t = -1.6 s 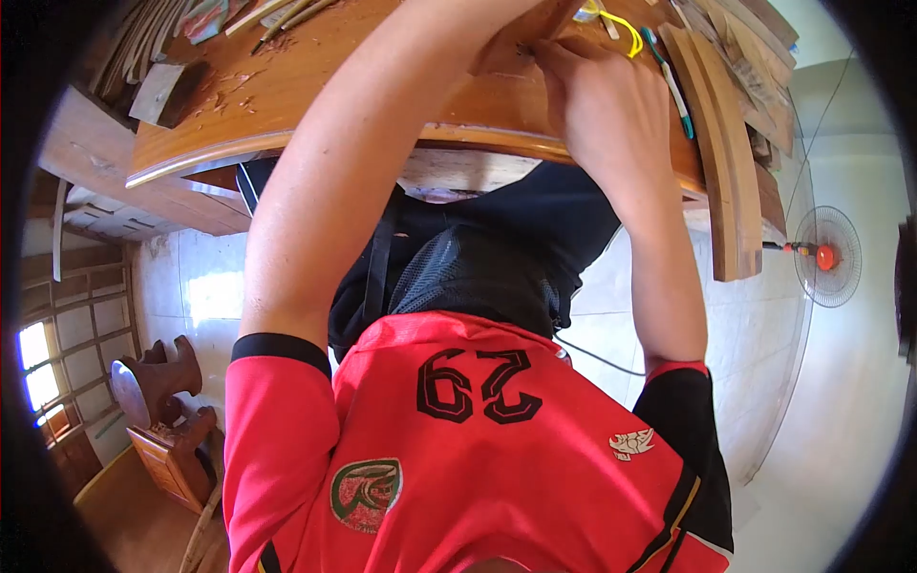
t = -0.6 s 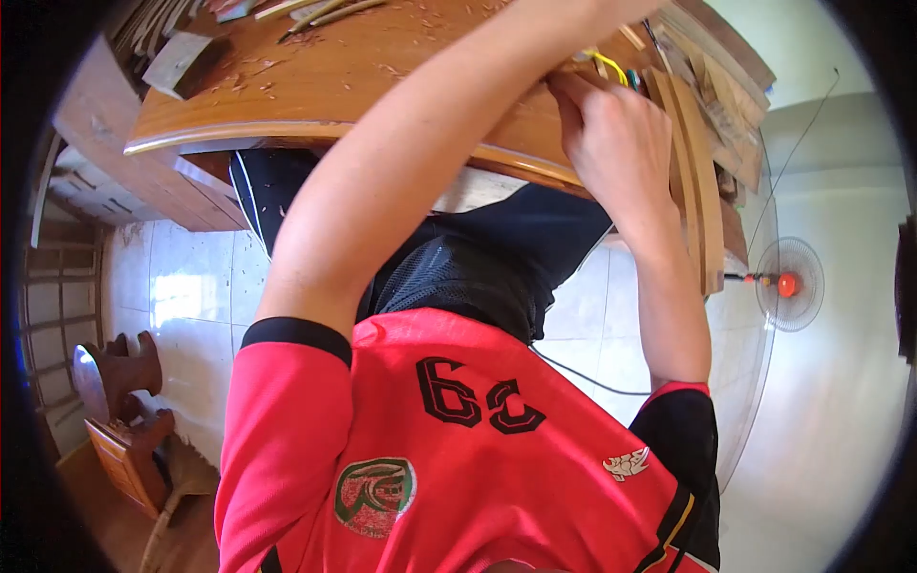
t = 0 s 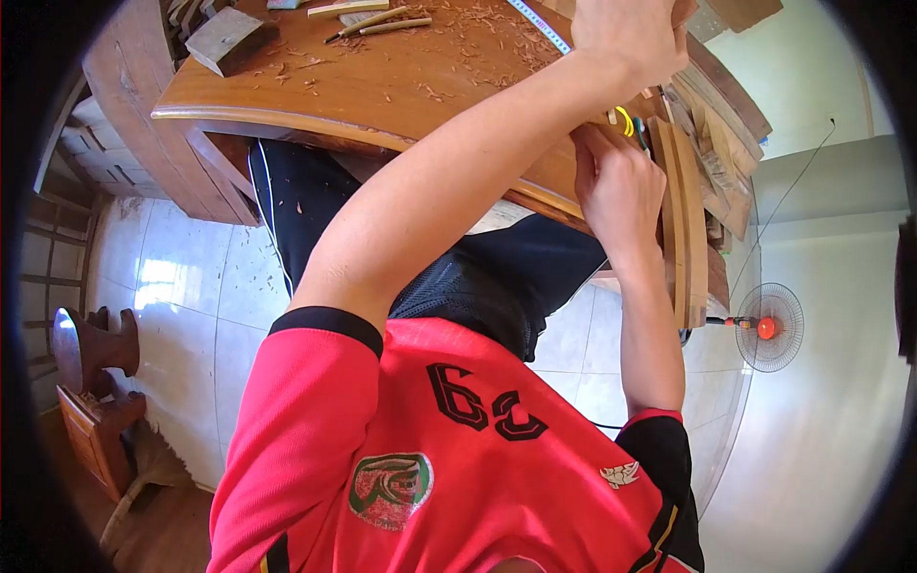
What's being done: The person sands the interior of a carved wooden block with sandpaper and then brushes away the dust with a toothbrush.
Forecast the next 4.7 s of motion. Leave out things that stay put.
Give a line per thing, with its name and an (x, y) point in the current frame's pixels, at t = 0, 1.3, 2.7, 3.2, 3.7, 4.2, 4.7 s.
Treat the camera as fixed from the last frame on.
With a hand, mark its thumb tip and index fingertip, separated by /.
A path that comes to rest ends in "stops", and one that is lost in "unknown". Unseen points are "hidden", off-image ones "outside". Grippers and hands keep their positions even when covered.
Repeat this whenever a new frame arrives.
carved wooden block: (639, 100) (627, 102) (582, 110) (556, 75) (553, 72) (558, 64) (551, 63)
dark folded sandpaper: hidden hidden (532, 188) (597, 172) (640, 117) (637, 100) (638, 99)
left hand: (678, 21)/outside (677, 25)/outside (684, 33)/outside outside outside (503, 61)/(486, 11) (518, 185)/(503, 120)
right hand: (587, 144)/(576, 127) (581, 145)/(573, 127) (530, 191)/(553, 133) (591, 170)/(591, 157) (626, 99)/(639, 95) (608, 81)/(644, 60) (611, 75)/(648, 60)

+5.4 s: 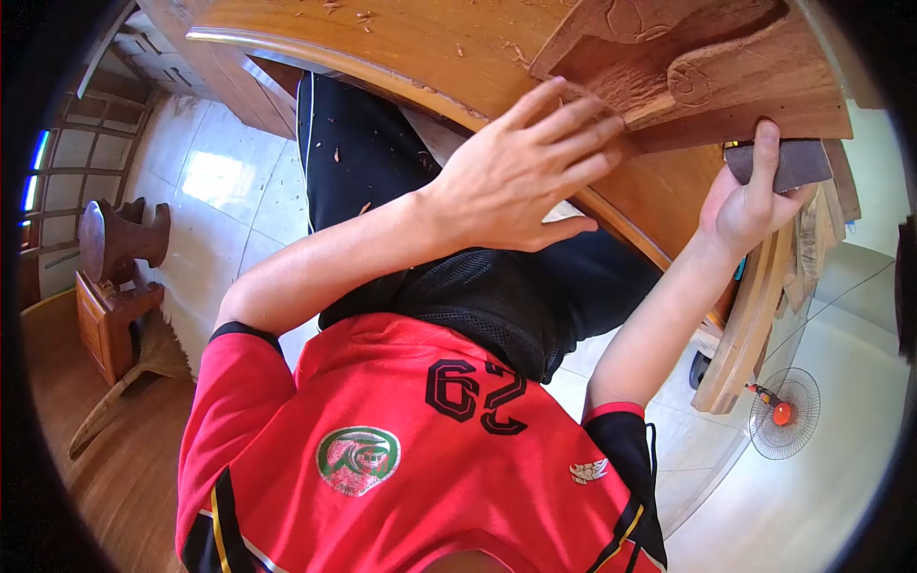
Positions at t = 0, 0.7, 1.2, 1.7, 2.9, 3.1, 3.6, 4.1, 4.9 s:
carved wooden block: (691, 69) (707, 45) outside outside outside (582, 8) (619, 44) (615, 53) (626, 43)
dark folded sandpaper: (778, 163) (784, 177) (718, 188) stops
teal and white toothbrush: (739, 269) (739, 269) (739, 269) (739, 269) (663, 180) (678, 167) (672, 168) (665, 168) (622, 172)
left hand: (594, 214)/(615, 149) (715, 4)/outside outside outside outside outside outside outside outside
right hand: (767, 121)/(807, 122) (776, 154)/(795, 164) (718, 194)/(754, 176) (770, 243)/(788, 235) (694, 222)/(707, 180) (680, 211)/(688, 175) (668, 204)/(670, 173) (661, 203)/(664, 174) (653, 204)/(658, 179)

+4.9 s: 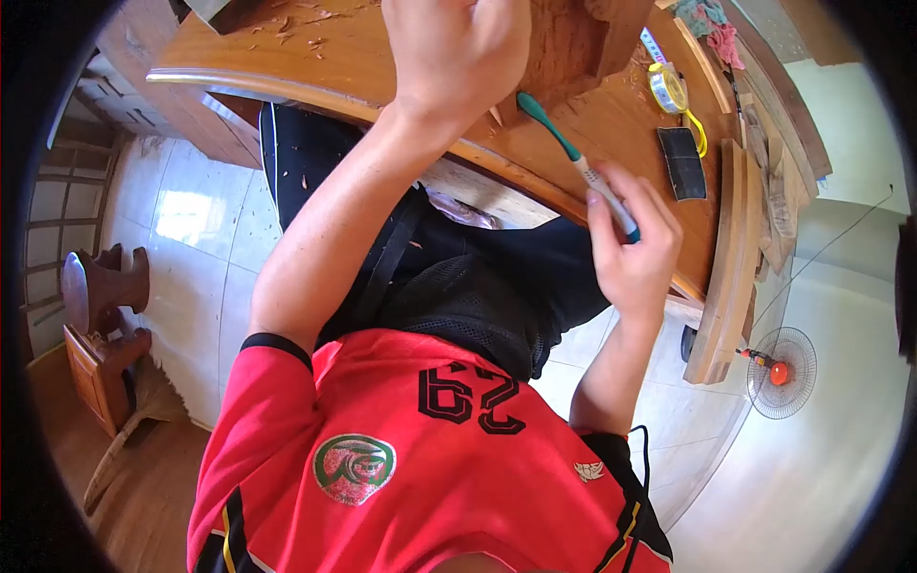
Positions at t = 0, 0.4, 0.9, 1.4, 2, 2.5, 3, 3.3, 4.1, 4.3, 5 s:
carved wooden block: (565, 40) (585, 45) (591, 72) (558, 57) (532, 50) (535, 67) (552, 26) (557, 29) outside outside outside
teal and white toothbrush: (580, 163) (630, 150) (603, 152) (601, 150) (557, 167) (535, 152) (553, 159) (548, 164) (556, 154) (549, 173) (538, 163)
right hand: (613, 190)/(615, 165) (639, 179)/(638, 158) (642, 179)/(638, 155) (614, 183)/(618, 155) (567, 203)/(569, 171) (558, 201)/(560, 168) (568, 191)/(568, 162) (559, 204)/(561, 172) (568, 196)/(566, 162) (568, 203)/(566, 171) (549, 211)/(548, 171)

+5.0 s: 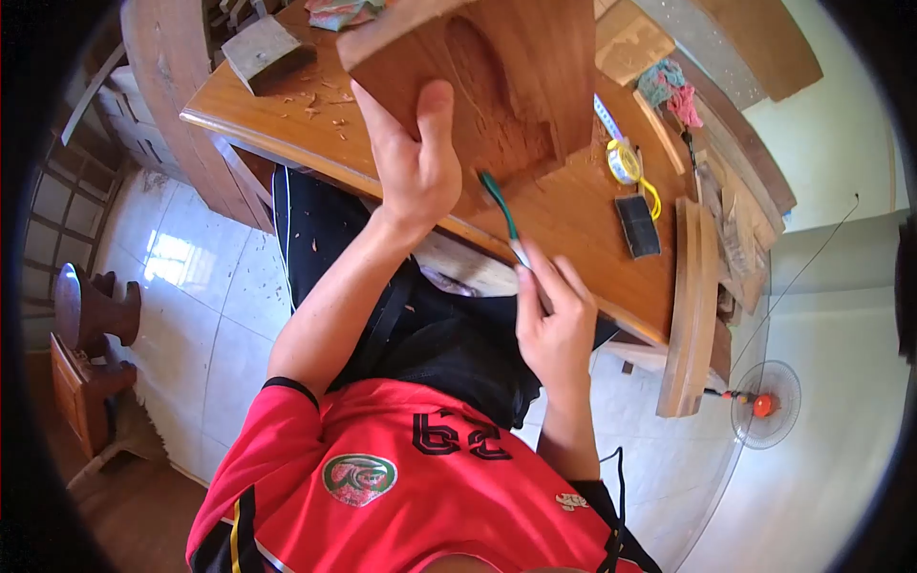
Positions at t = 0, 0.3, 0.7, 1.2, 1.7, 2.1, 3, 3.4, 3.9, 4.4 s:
carved wooden block: (490, 79) (476, 103) (472, 108) (493, 94) (467, 103) (485, 99) (524, 88) (521, 98) (525, 98) (538, 88)
teal and white toothbrush: (513, 236) (501, 235) (493, 237) (510, 241) (437, 243) (498, 181) (535, 197) (532, 211) (529, 223) (509, 142)
left hand: (427, 87)/(396, 41) (415, 95)/(384, 45) (401, 87)/(375, 49) (447, 97)/(402, 34) (417, 91)/(335, 10) (442, 116)/(361, 10) (486, 126)/outside (481, 121)/outside (483, 82)/outside (479, 93)/outside
right hand: (523, 273)/(521, 242) (516, 271)/(513, 236) (513, 271)/(512, 237) (526, 265)/(520, 238) (443, 267)/(481, 190) (517, 220)/(512, 186) (544, 234)/(544, 197) (545, 247)/(545, 213) (552, 250)/(548, 223) (480, 202)/(522, 95)

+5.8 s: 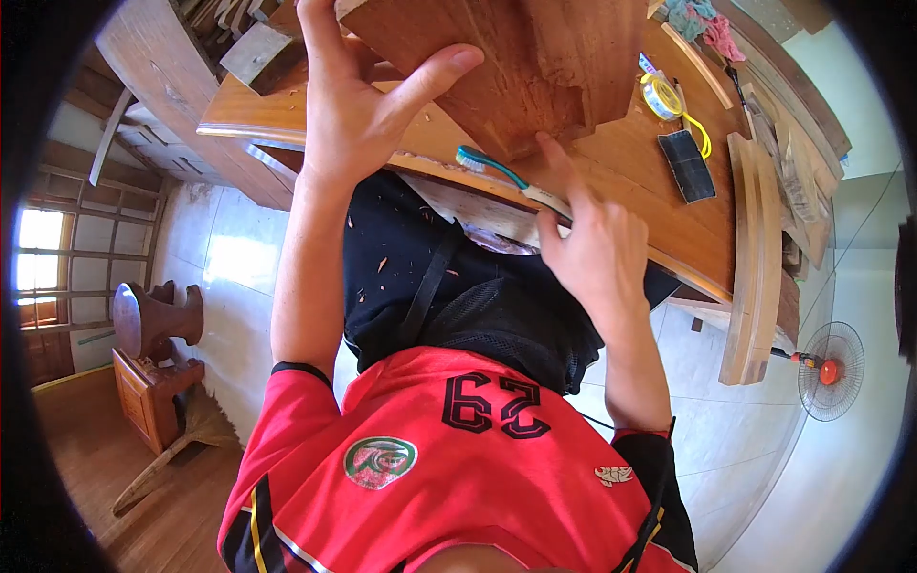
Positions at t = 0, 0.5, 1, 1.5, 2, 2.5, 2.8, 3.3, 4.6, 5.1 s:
carved wooden block: (513, 60) (520, 72) (499, 62) (437, 60) (481, 92) (604, 85) (646, 205) (624, 184) (596, 37) (584, 51)
teal and white toothbrush: (523, 186) (499, 206) (522, 181) (561, 153) (614, 123) (795, 108) (802, 75) (751, 41) (721, 78) (714, 85)
left hand: (470, 59)/outside (482, 63)/outside (449, 35)/outside (369, 77)/(297, 40) (419, 127)/(356, 91) (296, 123)/(343, 37) (522, 235)/(511, 79) (564, 132)/(566, 128) (555, 82)/(516, 4) (547, 90)/(502, 10)
right hand: (552, 212)/(551, 134) (531, 232)/(525, 157) (544, 232)/(543, 173) (574, 203)/(583, 152) (591, 161)/(602, 144) (772, 132)/(758, 142) (778, 123)/(740, 105) (775, 61)/(716, 64) (646, 102)/(656, 61) (637, 101)/(649, 75)

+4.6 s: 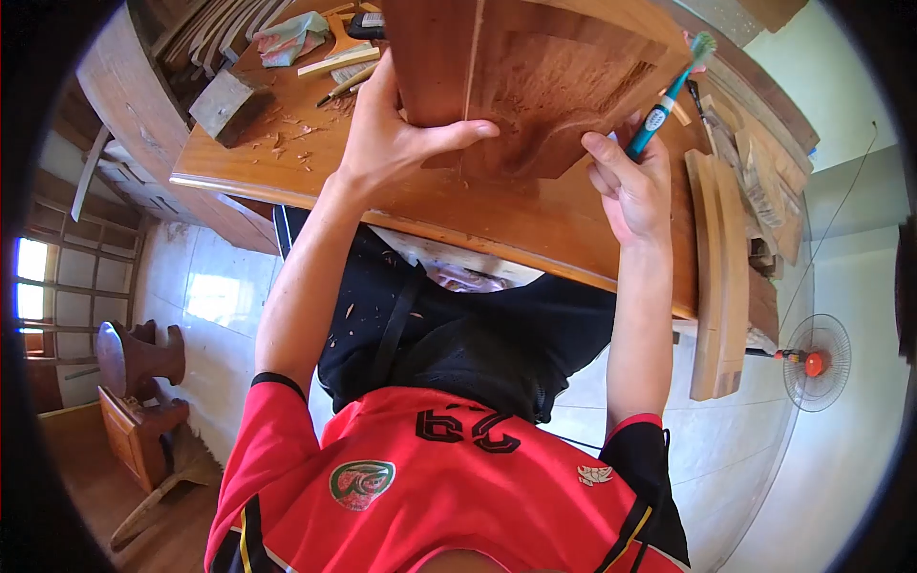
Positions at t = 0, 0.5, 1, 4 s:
carved wooden block: (533, 79) (522, 95) (527, 107) hidden
teal and white toothbrush: (665, 103) (657, 113) (651, 118) hidden
left hand: (492, 132)/(453, 52) (484, 140)/(441, 59) (506, 100)/(435, 15) unknown
right hand: (586, 140)/(599, 93) (577, 140)/(590, 110) (577, 140)/(587, 110) unknown

